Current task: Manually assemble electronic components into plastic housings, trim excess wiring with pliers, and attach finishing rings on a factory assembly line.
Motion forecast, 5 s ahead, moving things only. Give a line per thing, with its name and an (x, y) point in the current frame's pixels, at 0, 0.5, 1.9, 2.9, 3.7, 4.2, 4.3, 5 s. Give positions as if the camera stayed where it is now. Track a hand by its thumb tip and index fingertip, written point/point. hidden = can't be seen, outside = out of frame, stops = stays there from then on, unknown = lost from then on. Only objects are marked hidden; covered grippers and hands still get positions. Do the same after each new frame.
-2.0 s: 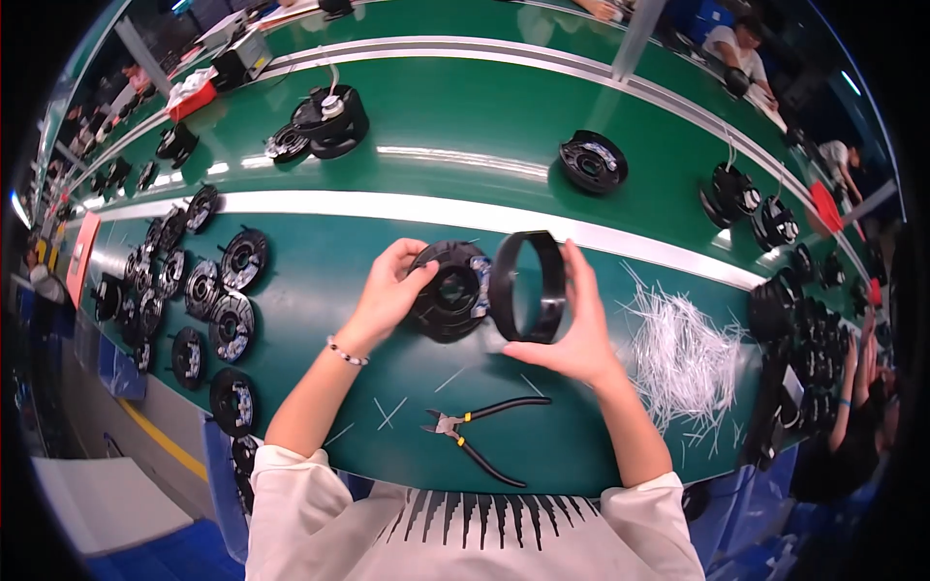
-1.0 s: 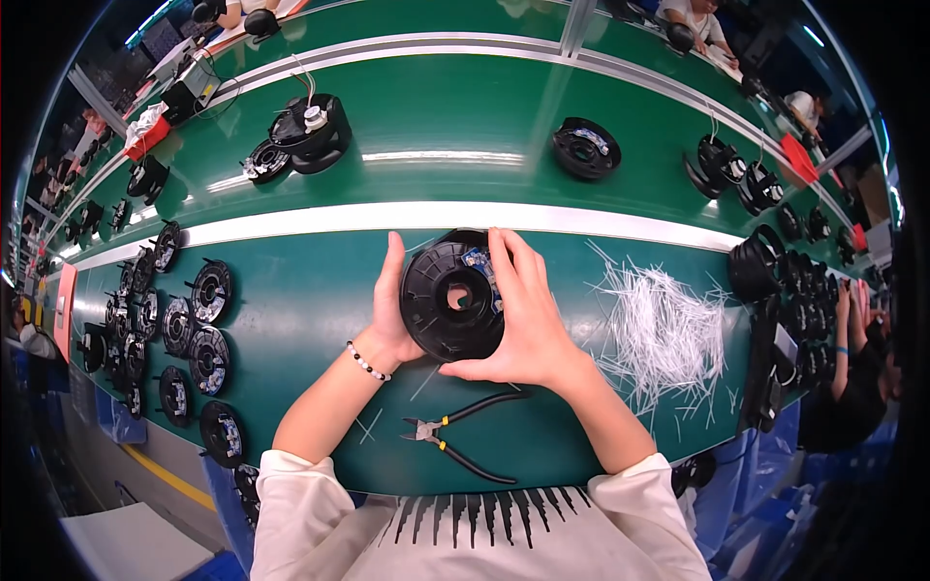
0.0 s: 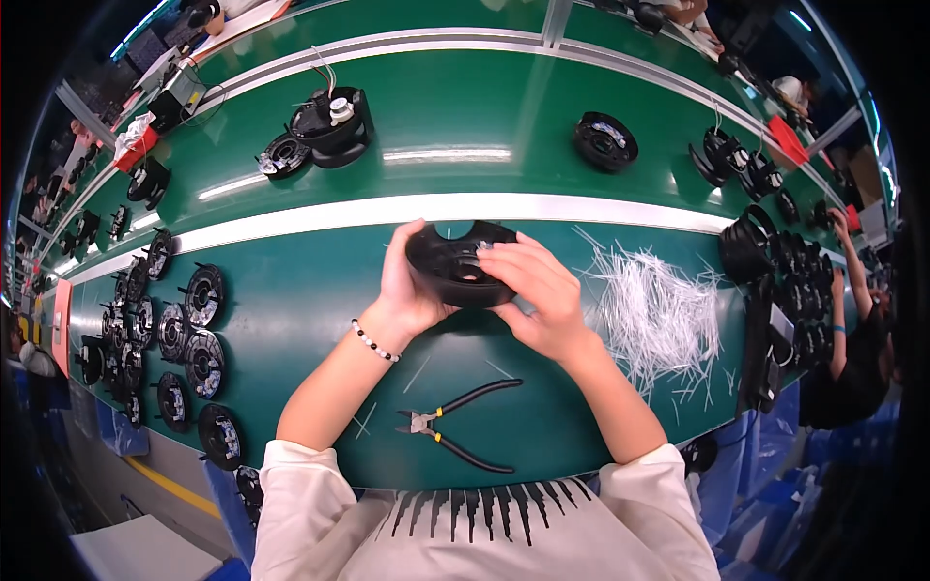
yellow and black cutting pliers: (437, 424) (437, 424) (540, 389) (574, 227) (578, 294) (457, 441) stops
black disc with circuit board: (464, 261) (465, 132) (692, 161) stops
black plastic ring: (464, 270) (466, 139) (691, 163) stops
black housing with motor and wires: (333, 125) (333, 125) (471, 183) (492, 204) (461, 185) (336, 109) (353, 114) (430, 103)
black disc with circuit board: (283, 155) (283, 155) (283, 155) (283, 155) (283, 155) (283, 155) (283, 155) (515, 141)
left hand: (415, 216)/(473, 238) (434, 128)/(451, 129) (432, 233)/(442, 193) (443, 245)/(449, 199) (431, 232)/(430, 193) (335, 124)/(345, 121) (342, 121)/(353, 126) (464, 141)/(445, 116)
right hand: (492, 296)/(487, 259) (467, 461)/(455, 388) (529, 370)/(529, 326) (588, 269)/(602, 216) (580, 322)/(592, 275) (474, 460)/(459, 421) (484, 446)/(477, 405) (739, 230)/(744, 232)

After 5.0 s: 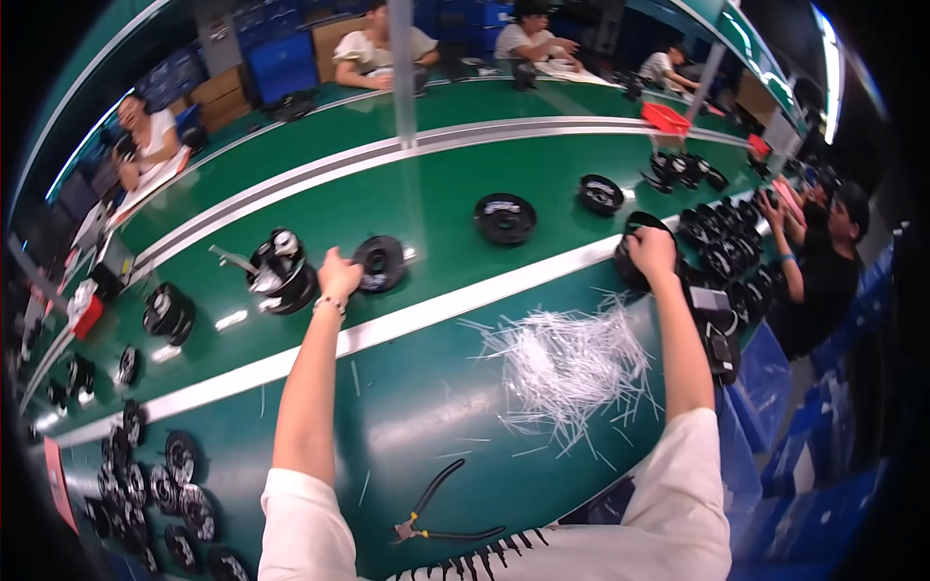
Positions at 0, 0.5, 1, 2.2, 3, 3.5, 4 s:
black disc with circuit board: (378, 263) (340, 323) (322, 324) (384, 388) (351, 400) (358, 402) (360, 409)
black plastic ring: (644, 240) (422, 457) (409, 467) (392, 380) (354, 399) (361, 400) (363, 404)
left hand: (352, 267)/(331, 249) (328, 343)/(332, 319) (319, 356)/(303, 325) (329, 357)/(379, 347) (299, 376)/(342, 357) (317, 366)/(355, 357) (305, 360)/(361, 362)
right hand: (627, 236)/(634, 235) (474, 483)/(455, 484) (432, 516)/(388, 438) (392, 457)/(357, 334) (360, 455)/(358, 340) (382, 457)/(346, 347) (384, 458)/(348, 351)

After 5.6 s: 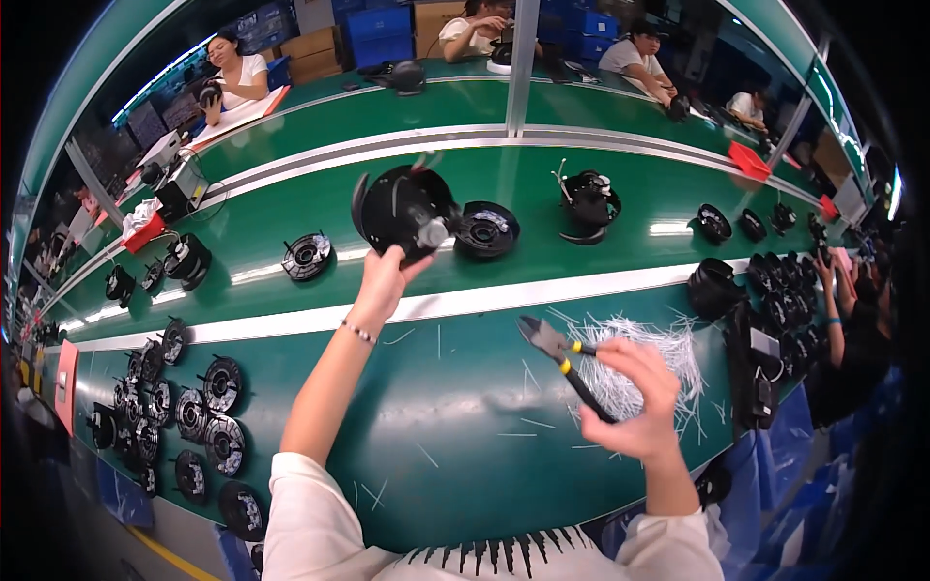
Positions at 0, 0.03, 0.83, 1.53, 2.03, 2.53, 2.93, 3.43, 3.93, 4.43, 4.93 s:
yellow and black cutting pliers: (567, 356) (565, 341) (545, 283) (442, 490) stops
black housing with motor and wires: (405, 212) (411, 219) (473, 273) (475, 216) stops
black disc with circuit board: (307, 256) (307, 256) (307, 256) (307, 256) (374, 247) (397, 257) (391, 262) (394, 271) (433, 306) (442, 324) (442, 343)
black plastic ring: hidden hidden hidden hidden (708, 285) (474, 426) (466, 420) (488, 381) (474, 311) (463, 324) (452, 344)
left hand: (405, 246)/(414, 232) (409, 254)/(419, 238) (456, 316)/(473, 300) (405, 216)/(419, 241) (357, 246)/(341, 235) (385, 272)/(382, 252) (390, 282)/(378, 257) (393, 288)/(383, 261) (414, 305)/(431, 290) (391, 298)/(453, 297) (399, 296)/(456, 297)
right hand: (585, 411)/(596, 364) (589, 393)/(600, 348) (579, 332)/(582, 282) (504, 492)/(499, 449) (711, 290)/(717, 286) (526, 448)/(517, 444) (468, 465)/(460, 379) (476, 430)/(486, 328) (447, 359)/(502, 259) (436, 377)/(487, 265) (433, 392)/(459, 287)

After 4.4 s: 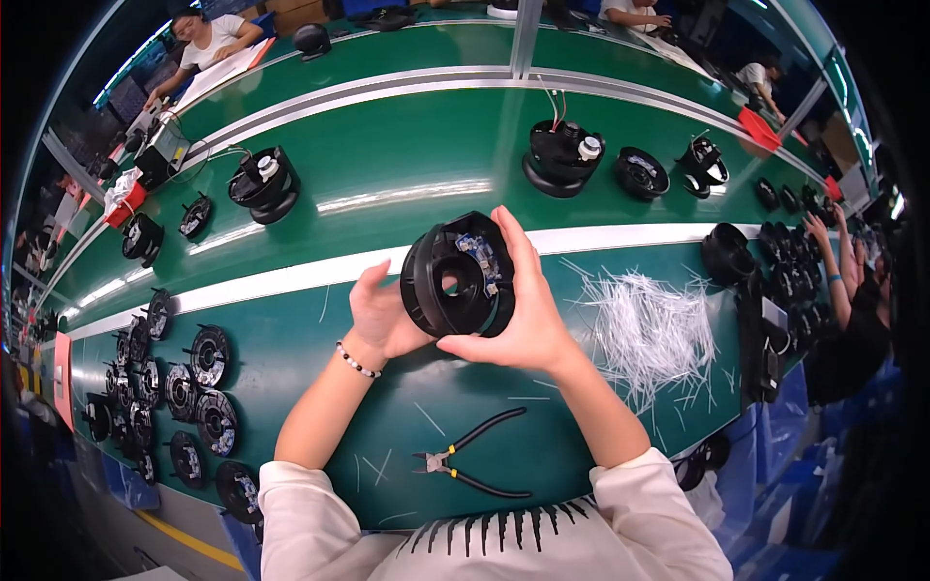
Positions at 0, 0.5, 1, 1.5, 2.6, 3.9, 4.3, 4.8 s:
yellow and black cutting pliers: (452, 462) (452, 462) (452, 462) (452, 462) (452, 462) hidden (581, 354) (602, 247)
black disc with circuit board: (453, 280) (452, 301) (446, 301) (459, 295) (496, 338) (572, 175) stops
black plastic ring: (468, 276) (455, 298) (449, 298) (461, 289) (498, 318) (572, 178) stops
black housing with motor and wires: (264, 183) (264, 183) (264, 183) (264, 183) (264, 183) (406, 148) (386, 142) (522, 245)
left hand: (391, 250)/(463, 247) (400, 248)/(465, 247) (401, 265)/(458, 256) (403, 247)/(463, 251) (476, 348)/(472, 301) (410, 148)/(429, 168) (403, 170)/(414, 162) (494, 294)/(508, 257)
right hand: (446, 341)/(503, 212) (442, 357)/(472, 237) (434, 363)/(466, 239) (473, 345)/(484, 287) (522, 352)/(530, 306) (490, 474)/(481, 438) (585, 396)/(610, 342) (617, 295)/(641, 238)

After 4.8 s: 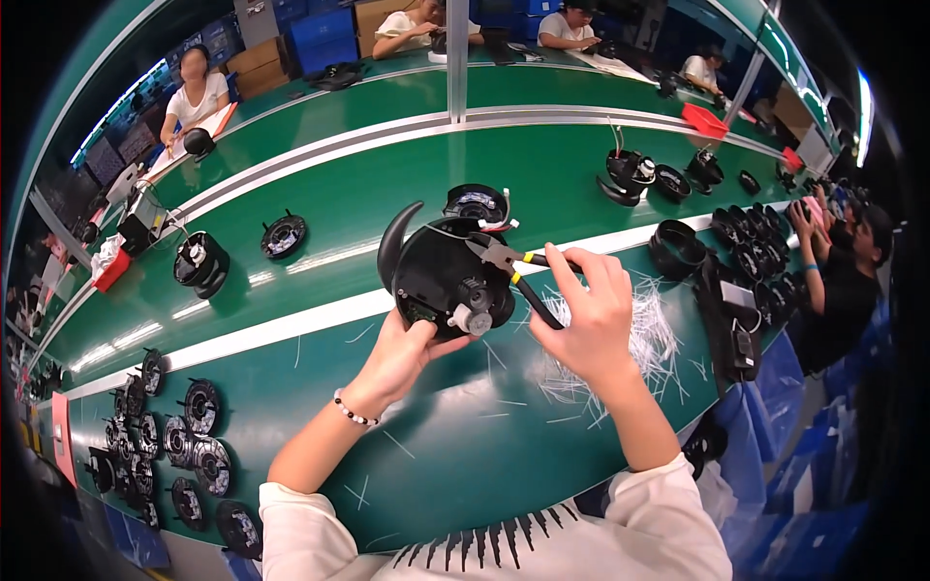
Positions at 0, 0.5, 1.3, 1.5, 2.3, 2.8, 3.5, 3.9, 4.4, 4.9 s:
yellow and black cutting pliers: (519, 266) (542, 288) (430, 474) stops
black housing with motor and wires: (448, 276) (456, 268) (469, 186) stops
black disc with circuit board: (283, 235) (283, 235) (283, 235) (283, 235) (365, 202) (408, 192) (322, 279) (394, 308) (369, 323) (370, 325)
black plastic ring: (677, 244) (677, 244) (677, 244) (677, 244) (686, 246) (504, 322) (436, 369) (433, 311) (412, 336) (411, 336)
left hand: (436, 323)/(448, 290) (443, 308)/(455, 283) (327, 196)/(335, 219) (288, 210)/(274, 202) (301, 234)/(303, 230) (351, 271)/(346, 249) (393, 311)/(369, 270) (436, 365)/(439, 307) (386, 306)/(430, 301) (372, 296)/(437, 298)
right hand: (548, 307)/(555, 251) (570, 324)/(571, 276) (491, 426)/(495, 390) (615, 299)/(631, 276) (661, 260)/(671, 243) (550, 374)/(539, 369) (456, 412)/(471, 315) (434, 361)/(490, 269) (426, 398)/(445, 283) (426, 396)/(437, 284)

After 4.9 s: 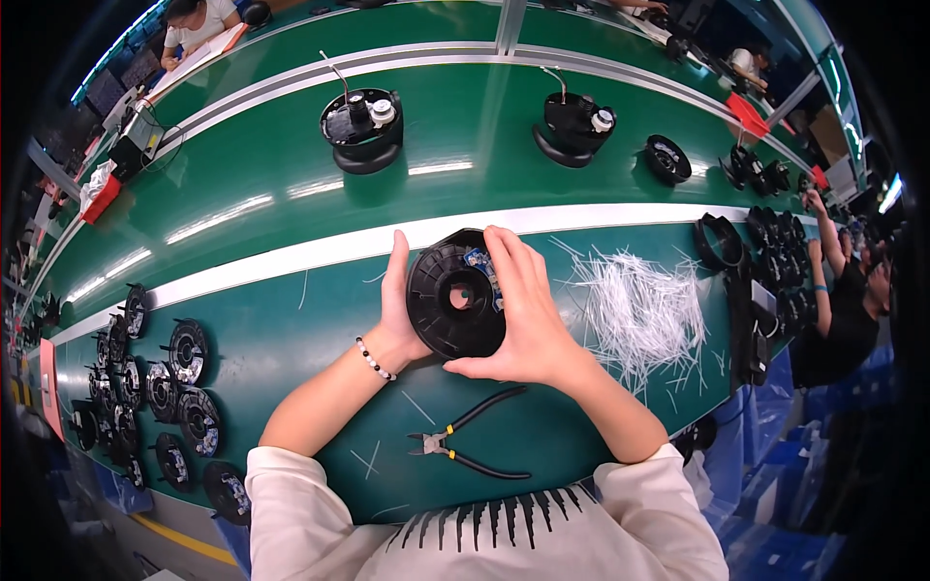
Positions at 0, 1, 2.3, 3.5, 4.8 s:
yellow and black cutting pliers: (449, 443) (449, 443) (473, 427) (610, 218) (476, 420)
black disc with circuit board: (459, 296) (484, 295) (410, 154) stops
black plastic ring: (462, 293) (487, 301) (410, 157) stops
black housing with motor and wires: (363, 129) (363, 129) (363, 129) (565, 240) (529, 115)
left hand: (404, 232)/(483, 244) (429, 235)/(491, 255) (435, 151)/(409, 128) (510, 263)/(517, 236) (510, 115)/(519, 135)
right hand: (458, 359)/(493, 230) (501, 336)/(494, 288) (519, 446)/(487, 404) (641, 256)/(637, 199) (484, 449)/(493, 403)

